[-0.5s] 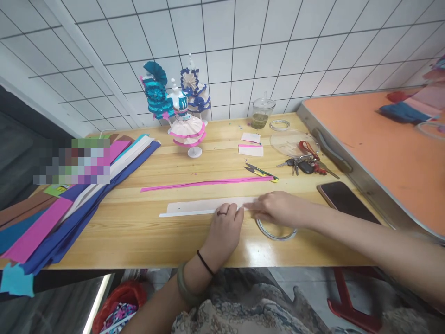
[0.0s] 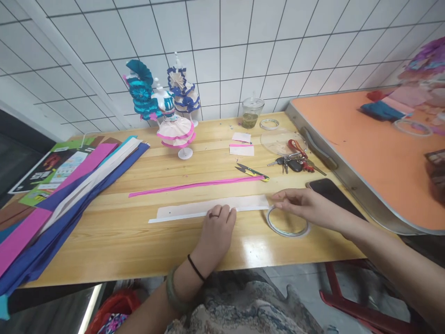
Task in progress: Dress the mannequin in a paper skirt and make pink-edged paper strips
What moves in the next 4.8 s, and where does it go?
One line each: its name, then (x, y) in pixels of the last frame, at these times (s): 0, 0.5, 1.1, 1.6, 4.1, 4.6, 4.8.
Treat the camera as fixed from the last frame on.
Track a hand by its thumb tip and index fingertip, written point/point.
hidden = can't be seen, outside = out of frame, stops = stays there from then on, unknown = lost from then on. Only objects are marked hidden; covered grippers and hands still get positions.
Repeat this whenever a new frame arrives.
roll of white double-sided tape: (288, 220) hidden hidden (305, 210) hidden (301, 216) (301, 216)
white tape backing strip: (205, 213) (206, 213) (206, 213) (207, 212) (209, 218) (214, 217) (214, 217)
left hand: (230, 222)/(235, 212) (229, 223)/(237, 210) (229, 223)/(238, 210) (250, 224)/(246, 207) (149, 223)/(150, 225) (149, 225)/(152, 227) (150, 227)/(153, 229)
right hand: (275, 206)/(268, 202) (283, 203)/(274, 202) (289, 210)/(274, 204) (288, 211)/(274, 207) (281, 215)/(272, 197) (188, 227)/(185, 226) (170, 224)/(173, 231)

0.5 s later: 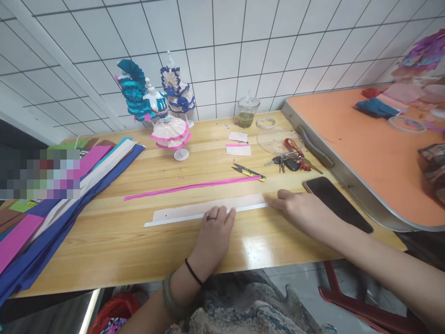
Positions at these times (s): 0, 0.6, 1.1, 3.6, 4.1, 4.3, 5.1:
left hand: (226, 224)/(234, 211) (226, 224)/(235, 210) (247, 225)/(243, 207) (145, 227)/(146, 228) (145, 229)/(148, 230) (146, 230)/(149, 232) (154, 234)/(159, 235)
right hand: (280, 203)/(271, 202) (286, 209)/(271, 204) (285, 210)/(271, 207) (278, 215)/(269, 197) (184, 230)/(182, 229) (166, 228)/(170, 234) (153, 224)/(162, 236)

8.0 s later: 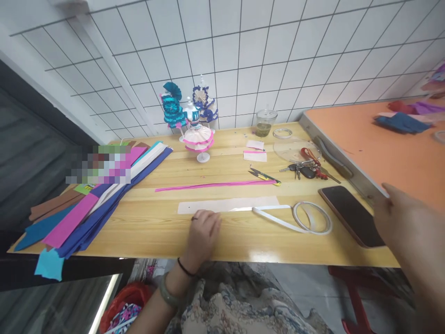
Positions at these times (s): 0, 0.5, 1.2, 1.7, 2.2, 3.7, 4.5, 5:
narrow pink paper strip: (216, 185) (208, 185) (208, 185) (219, 196) (224, 237) (226, 247) (195, 216) (195, 216)
left hand: (219, 221)/(222, 216) (168, 192)/(171, 189) (176, 185)/(179, 182) (219, 195)/(225, 194) (199, 231)/(204, 229) (192, 231)/(192, 237) (176, 212)/(174, 223) (176, 212)/(175, 222)
right hand: (371, 199)/(369, 193) (245, 177)/(244, 181) (241, 182)/(239, 185) (247, 198)/(249, 202) unknown

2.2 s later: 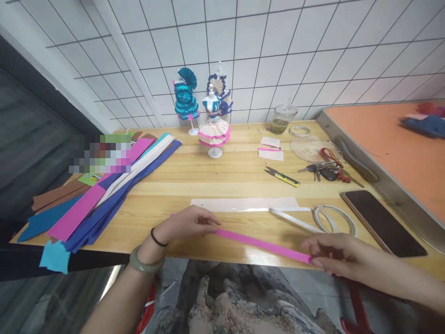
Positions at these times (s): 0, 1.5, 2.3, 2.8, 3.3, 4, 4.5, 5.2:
narrow pink paper strip: (243, 238) (245, 250) (207, 213) stops
left hand: (219, 231)/(222, 229) (209, 231)/(208, 237) (190, 209)/(187, 220) (189, 208)/(188, 219) (191, 216)/(192, 222) (190, 210)/(187, 222) (190, 208)/(187, 219) (190, 209)/(189, 218)

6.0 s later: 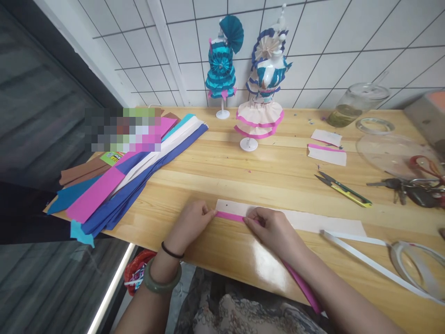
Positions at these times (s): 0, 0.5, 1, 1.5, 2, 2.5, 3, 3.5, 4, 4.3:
narrow pink paper strip: (238, 218) (241, 219) (241, 218) (242, 218) (243, 218) (275, 245) (269, 226) (275, 221) (278, 217) (278, 225)
left hand: (216, 210)/(208, 218) (235, 229)/(237, 220) (242, 235)/(239, 217) (242, 235)/(241, 219) (243, 235)/(241, 220) (247, 237)/(245, 219) stops
right hand: (249, 219)/(255, 229) (249, 219)/(252, 228) (249, 219)/(251, 227) (250, 218)/(251, 217) (252, 218)/(251, 219) (251, 215)/(253, 218) (253, 206)/(257, 212) (260, 202)/(260, 207) (273, 205)/(270, 209) (279, 222)/(277, 223)

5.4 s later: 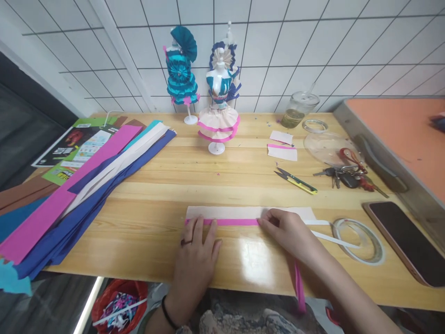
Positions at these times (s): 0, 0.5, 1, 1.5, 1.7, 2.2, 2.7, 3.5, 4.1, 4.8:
narrow pink paper strip: (252, 222) (253, 222) (255, 222) (258, 222) (259, 222) (258, 221) (269, 223) (276, 224) stops
white tape backing strip: (332, 239) (332, 239) (332, 239) (332, 239) (332, 239) (332, 239) (332, 239) (309, 229) (293, 222) (312, 218)
left hand: (216, 239)/(215, 222) (215, 239)/(215, 222) (215, 239)/(214, 222) (212, 232)/(210, 218) (200, 218)/(198, 209) (257, 234)/(261, 226) (256, 234)/(262, 228) (257, 235)/(266, 225) (255, 237)/(266, 223) (253, 236)/(264, 221)
right hand: (262, 220)/(268, 230) (263, 219)/(268, 229) (264, 220)/(267, 225) (267, 221)/(268, 225) (268, 221)/(269, 225) (266, 221)/(267, 224) (271, 211)/(273, 219) (296, 210)/(291, 212) (317, 230)/(321, 240) (366, 224)/(361, 229)

